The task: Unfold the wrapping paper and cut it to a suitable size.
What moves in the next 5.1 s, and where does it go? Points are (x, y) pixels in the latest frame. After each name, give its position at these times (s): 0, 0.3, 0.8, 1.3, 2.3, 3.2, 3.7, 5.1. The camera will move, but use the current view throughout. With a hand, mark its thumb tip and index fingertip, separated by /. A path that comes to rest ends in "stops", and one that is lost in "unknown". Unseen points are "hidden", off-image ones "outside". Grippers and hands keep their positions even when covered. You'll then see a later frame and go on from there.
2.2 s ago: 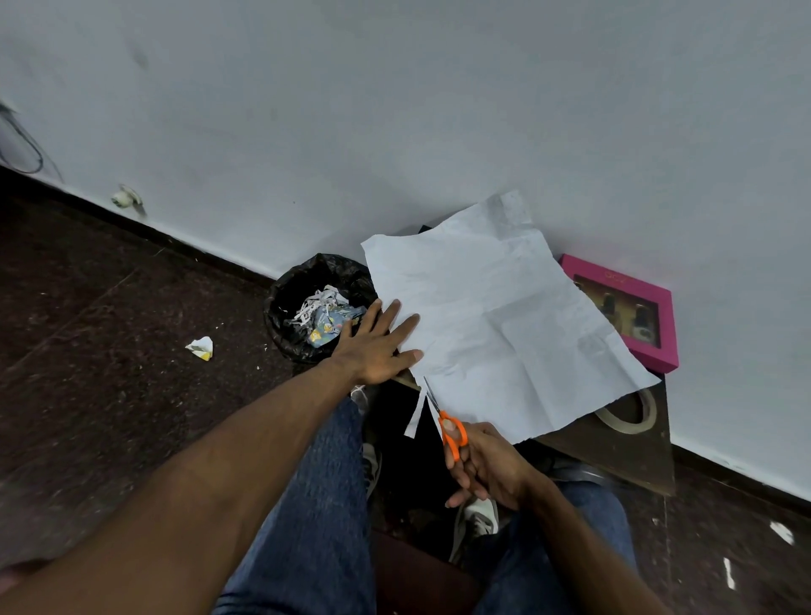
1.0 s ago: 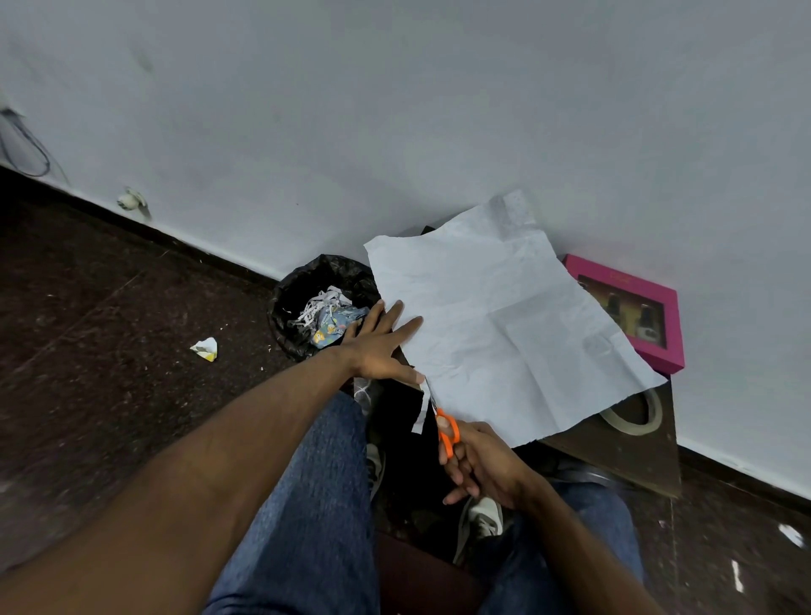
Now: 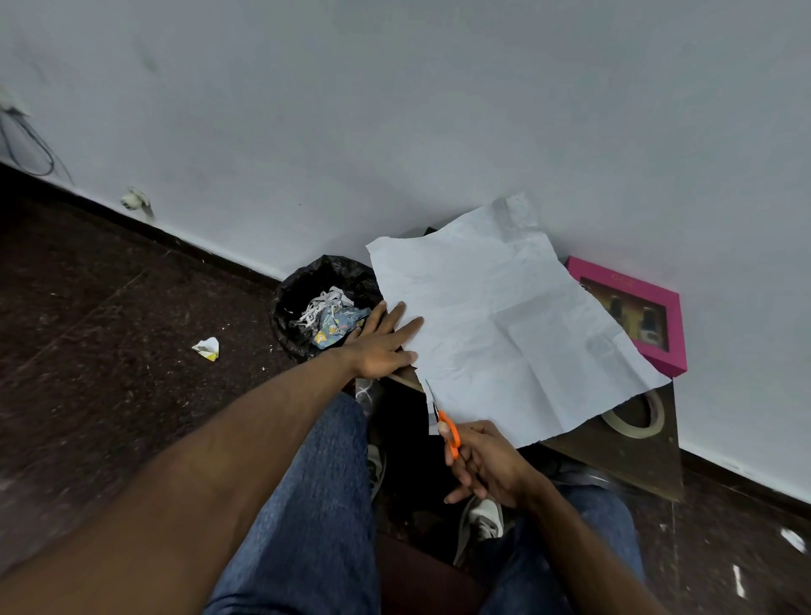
orange-handled scissors: (445, 421) (448, 419) (445, 415) (444, 412) (440, 404) (439, 397) stops
left hand: (413, 354)/(419, 318) (414, 354)/(420, 318) (413, 354)/(420, 318) (413, 354)/(420, 318) (413, 354)/(419, 317) (411, 354)/(418, 317) (410, 353)/(417, 316) (407, 389)/(402, 373)
right hand: (434, 423)/(443, 463) (438, 414)/(445, 459) (434, 414)/(442, 453) (435, 404)/(440, 449) (429, 401)/(440, 442) (431, 388)/(437, 432) (430, 385)/(437, 429) (430, 384)/(438, 424)

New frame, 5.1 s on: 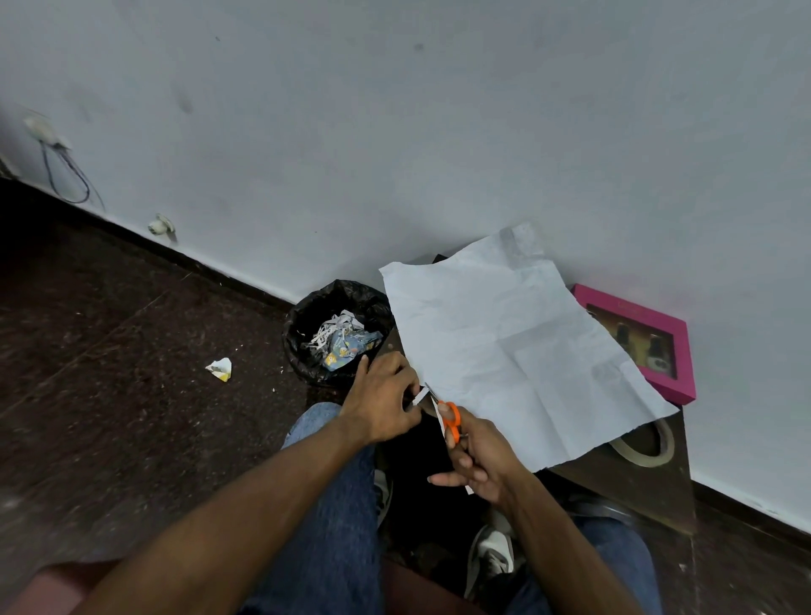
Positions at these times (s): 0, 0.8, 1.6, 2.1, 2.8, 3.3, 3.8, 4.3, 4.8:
orange-handled scissors: (449, 416) (449, 418) (444, 416) (445, 411) (442, 405) (442, 409) (442, 403) (441, 399) (439, 395)
left hand: (415, 411)/(411, 395) (415, 374)/(415, 361) (420, 377)/(409, 343) (418, 377)/(409, 341) (418, 378)/(411, 348) (416, 358)/(412, 335) stops
right hand: (437, 406)/(445, 446) (436, 410)/(443, 452) (431, 409)/(439, 449) (436, 400)/(441, 443) (431, 395)/(436, 431) (429, 404)/(443, 443) (429, 395)/(441, 437) (428, 390)/(439, 429) (429, 388)/(439, 427)

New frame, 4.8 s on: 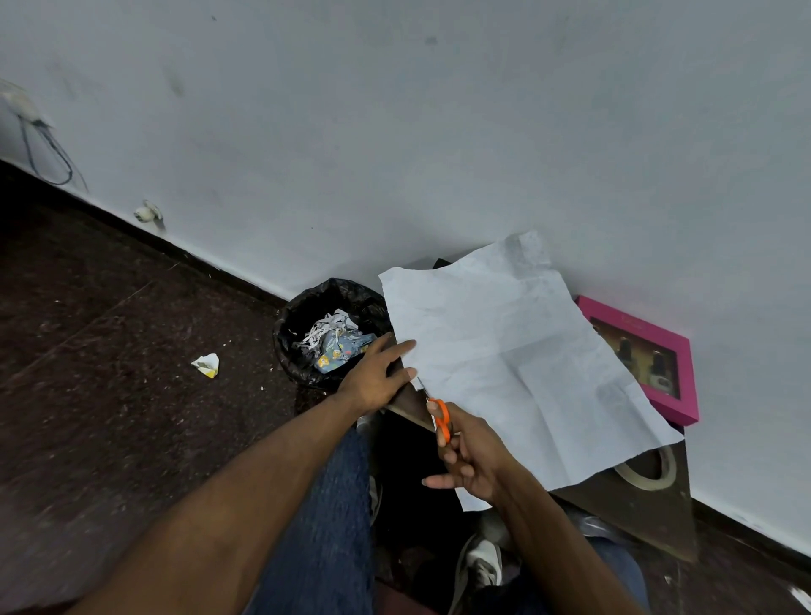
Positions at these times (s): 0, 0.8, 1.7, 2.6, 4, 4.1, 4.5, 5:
orange-handled scissors: (440, 412) (442, 410) (444, 424) stops
white wrapping paper sheet: (512, 363) (513, 363) (515, 371) (521, 375) stops
left hand: (411, 369)/(409, 341) (410, 368)/(410, 341) (415, 378)/(415, 347) (420, 387)/(419, 354) (425, 411)/(420, 351) (425, 412)/(420, 351) (423, 398)/(416, 346) (424, 411)/(418, 347)
right hand: (429, 403)/(438, 447) (429, 401)/(439, 441) (430, 416)/(439, 458) (436, 417)/(443, 467) (438, 421)/(436, 470) stops

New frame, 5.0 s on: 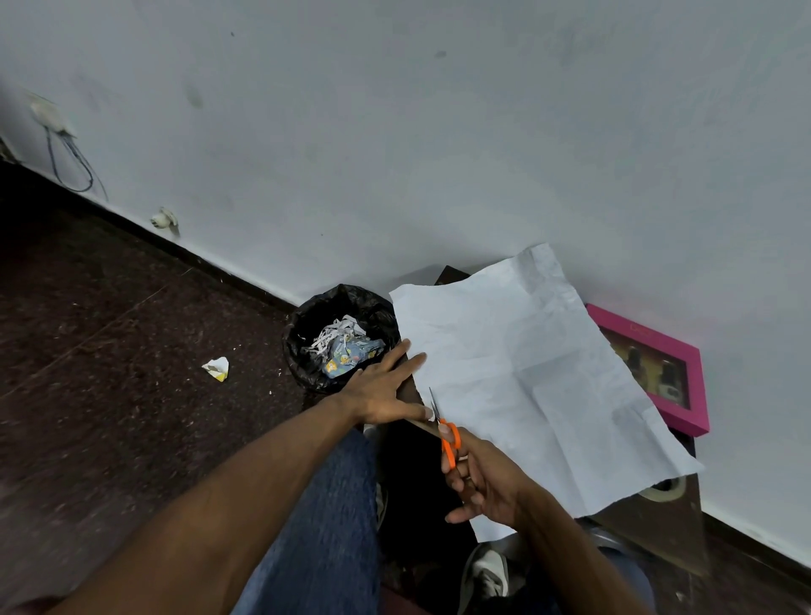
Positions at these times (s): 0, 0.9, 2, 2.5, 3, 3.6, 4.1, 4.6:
left hand: (430, 416)/(425, 353) (435, 413)/(426, 354) (427, 405)/(426, 399) (418, 402)/(417, 405) (419, 401)/(422, 400) (413, 397)/(419, 398) stops
right hand: (440, 422)/(440, 471) (440, 424)/(441, 472) (439, 424)/(442, 470) (437, 421)/(445, 468) (440, 417)/(449, 465) (440, 417)/(451, 460) (436, 416)/(447, 458) (432, 415)/(442, 454)

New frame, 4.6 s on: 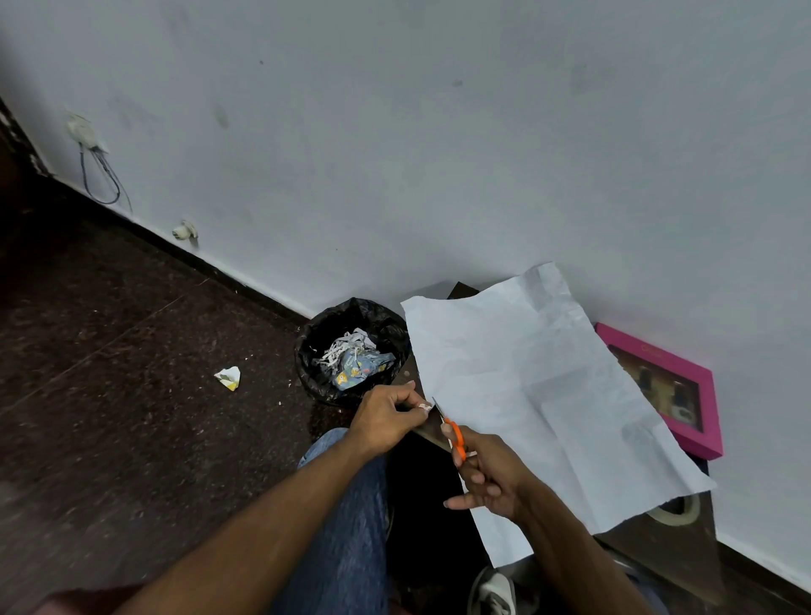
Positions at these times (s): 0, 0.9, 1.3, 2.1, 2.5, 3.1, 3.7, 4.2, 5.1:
orange-handled scissors: (455, 432) (452, 422) (451, 419) (446, 413) (445, 411) (444, 406) (439, 400) (438, 395) (435, 389)
right hand: (443, 428)/(452, 468) (443, 415)/(452, 458) (441, 410)/(453, 455) (436, 404)/(447, 444) (434, 403)/(447, 441) (434, 396)/(443, 435) (429, 389)/(439, 428) (429, 383)/(437, 425) (423, 379)/(435, 413)

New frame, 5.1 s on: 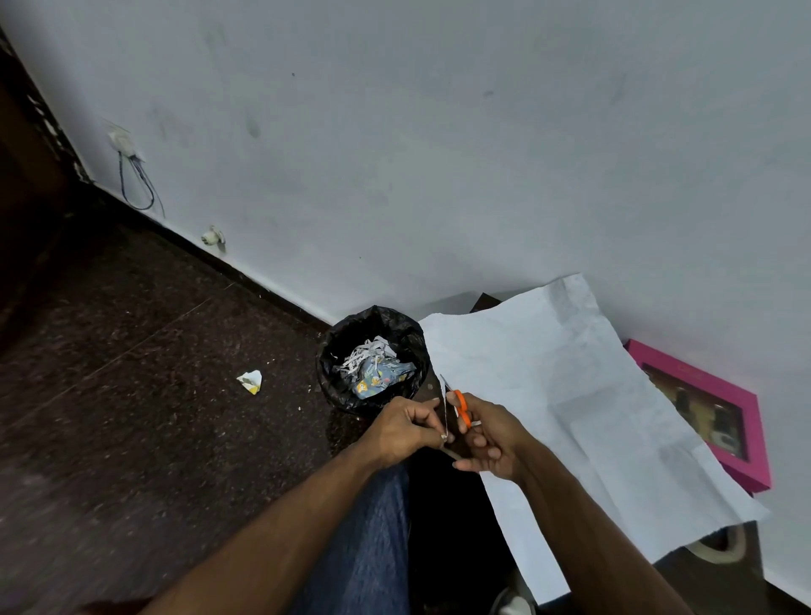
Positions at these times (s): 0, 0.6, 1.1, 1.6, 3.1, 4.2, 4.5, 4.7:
orange-handled scissors: (460, 404) (465, 403) (476, 406) (474, 404) stops
white wrapping paper sheet: (566, 424) (574, 427) (582, 429) (583, 429) (583, 428) (580, 425) stops
left hand: (442, 440)/(444, 439) (441, 415)/(441, 426) (460, 386)/(453, 377) (445, 393)/(447, 379) (441, 396)/(450, 378) (450, 380)/(451, 391) (444, 381)/(450, 394) (440, 381)/(448, 390)
right hand: (448, 394)/(459, 430) (455, 392)/(465, 431) (472, 394)/(472, 440) (468, 391)/(470, 439) (460, 392)/(469, 432) stops

